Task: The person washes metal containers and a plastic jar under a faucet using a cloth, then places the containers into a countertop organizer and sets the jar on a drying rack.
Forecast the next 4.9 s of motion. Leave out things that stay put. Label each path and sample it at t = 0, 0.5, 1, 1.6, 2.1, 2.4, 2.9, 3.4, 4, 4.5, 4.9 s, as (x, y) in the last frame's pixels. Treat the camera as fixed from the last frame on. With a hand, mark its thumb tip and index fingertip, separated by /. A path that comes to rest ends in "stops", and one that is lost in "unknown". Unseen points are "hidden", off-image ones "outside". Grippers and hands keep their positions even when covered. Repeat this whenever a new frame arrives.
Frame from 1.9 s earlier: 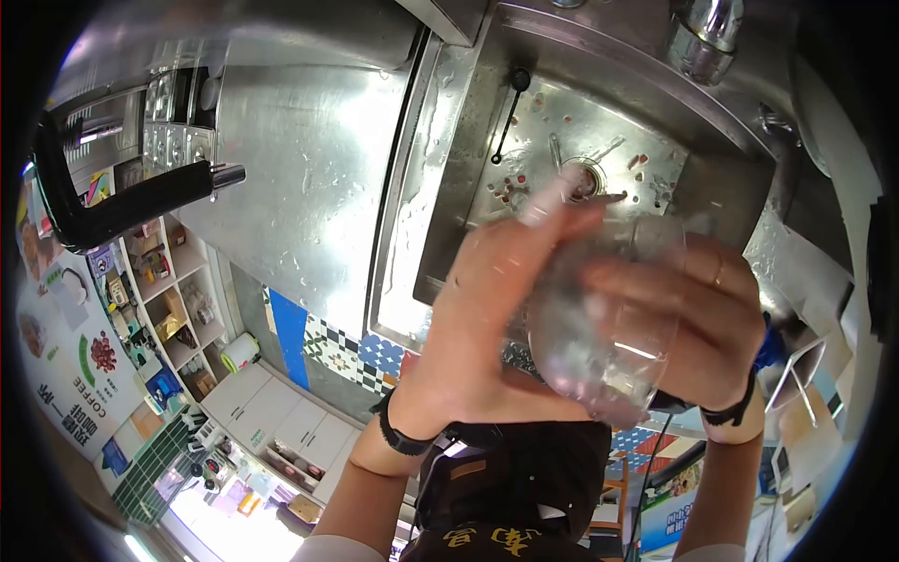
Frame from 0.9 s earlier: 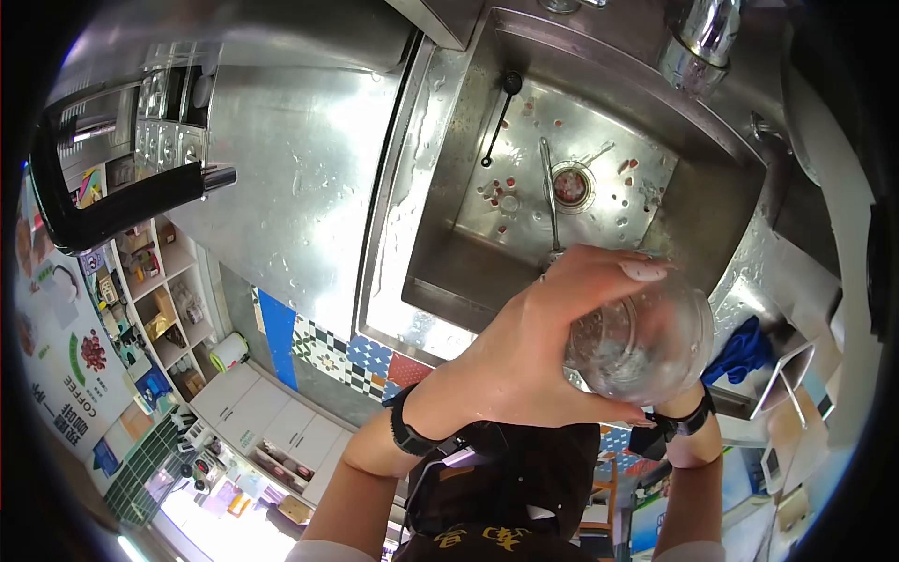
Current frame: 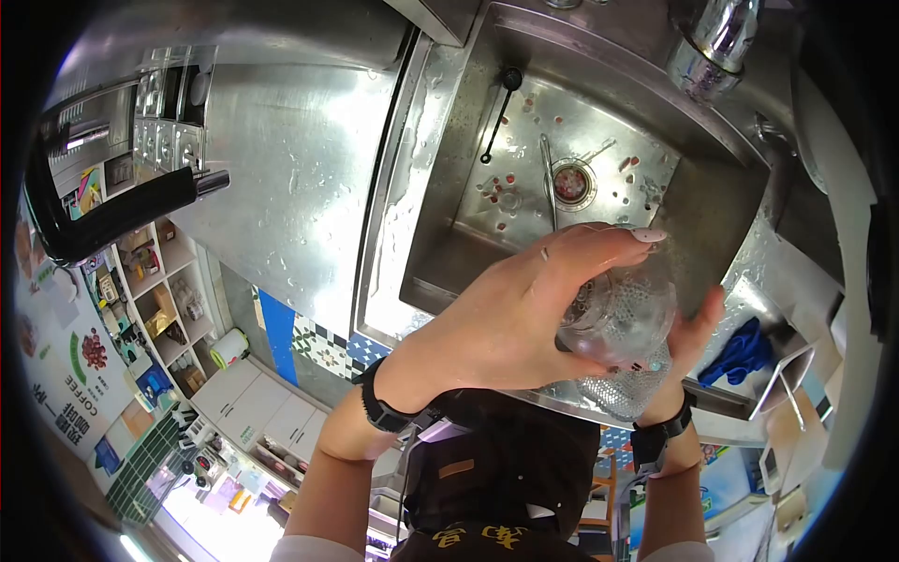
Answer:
clear plastic jar: (618, 306) (618, 288) (627, 298) (606, 297) (611, 295) (623, 260) (603, 286) (441, 268) (419, 326) (470, 261) (582, 225)
gray mesh cloth: (627, 368) (626, 311) (620, 379) (617, 309) (608, 382) (608, 301) (597, 364) (635, 206) (591, 157) (614, 304) (567, 242)
left hand: (600, 360)/(637, 233) (650, 380)/(586, 190) (639, 375)/(644, 230) (630, 367)/(608, 230) (619, 365)/(634, 246) (632, 333)/(605, 210) (604, 350)/(599, 202) (315, 252)/(481, 198) (262, 315)/(473, 242) (351, 274)/(495, 205) (593, 271)/(536, 184)
right hand: (681, 296)/(626, 262) (574, 356)/(628, 311) (643, 370)/(625, 288) (576, 360)/(617, 324) (623, 368)/(607, 283) (598, 338)/(620, 269) (613, 330)/(607, 263) (648, 156)/(637, 102) (571, 144)/(565, 101) (576, 298)/(613, 272) (566, 270)/(541, 234)

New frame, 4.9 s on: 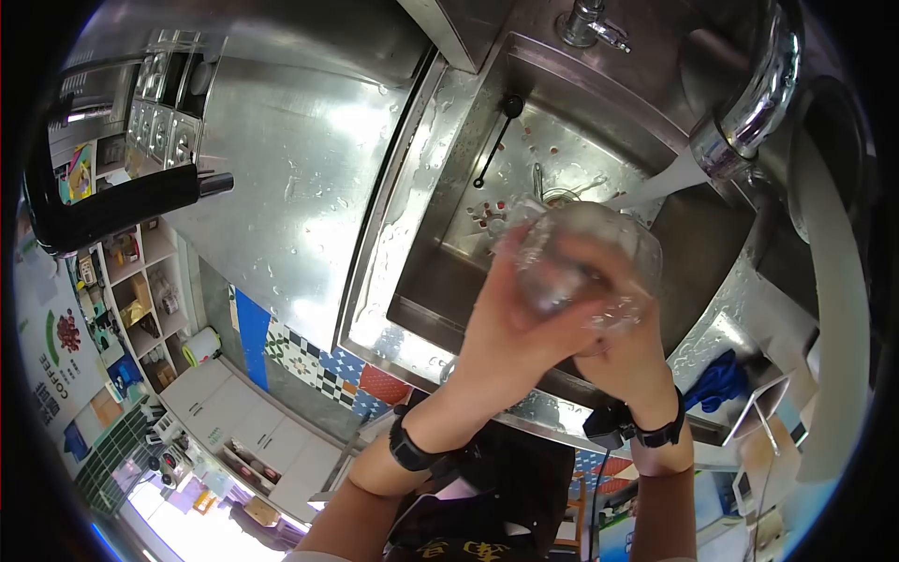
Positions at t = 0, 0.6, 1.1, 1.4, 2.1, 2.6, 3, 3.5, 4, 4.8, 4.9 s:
clear plastic jar: (586, 267) (599, 209) (581, 212) (584, 219) (587, 226) (566, 227) (539, 242) (515, 283) (540, 308) (506, 342) (510, 348)
gray mesh cloth: (569, 281) (585, 192) (560, 228) (566, 239) hidden hidden hidden (594, 250) (578, 299) (626, 282) (635, 286)
left hand: (596, 312)/(543, 222) (626, 216)/(590, 191) (547, 173)/(580, 187) (553, 179)/(582, 188) (551, 187)/(590, 199) (537, 192)/(557, 193) (505, 208)/(537, 208) (551, 326)/(510, 238) (562, 371)/(545, 297) (345, 295)/(551, 285) (342, 306)/(551, 287)
right hand: (564, 306)/(546, 272) (593, 252)/(592, 219) (574, 256)/(571, 228) (580, 250)/(569, 231) (570, 271)/(562, 231) (560, 275)/(551, 232) (550, 284)/(529, 255) (613, 214)/(599, 217) (584, 276)/(566, 247) (641, 231)/(625, 214) (654, 245)/(638, 222)

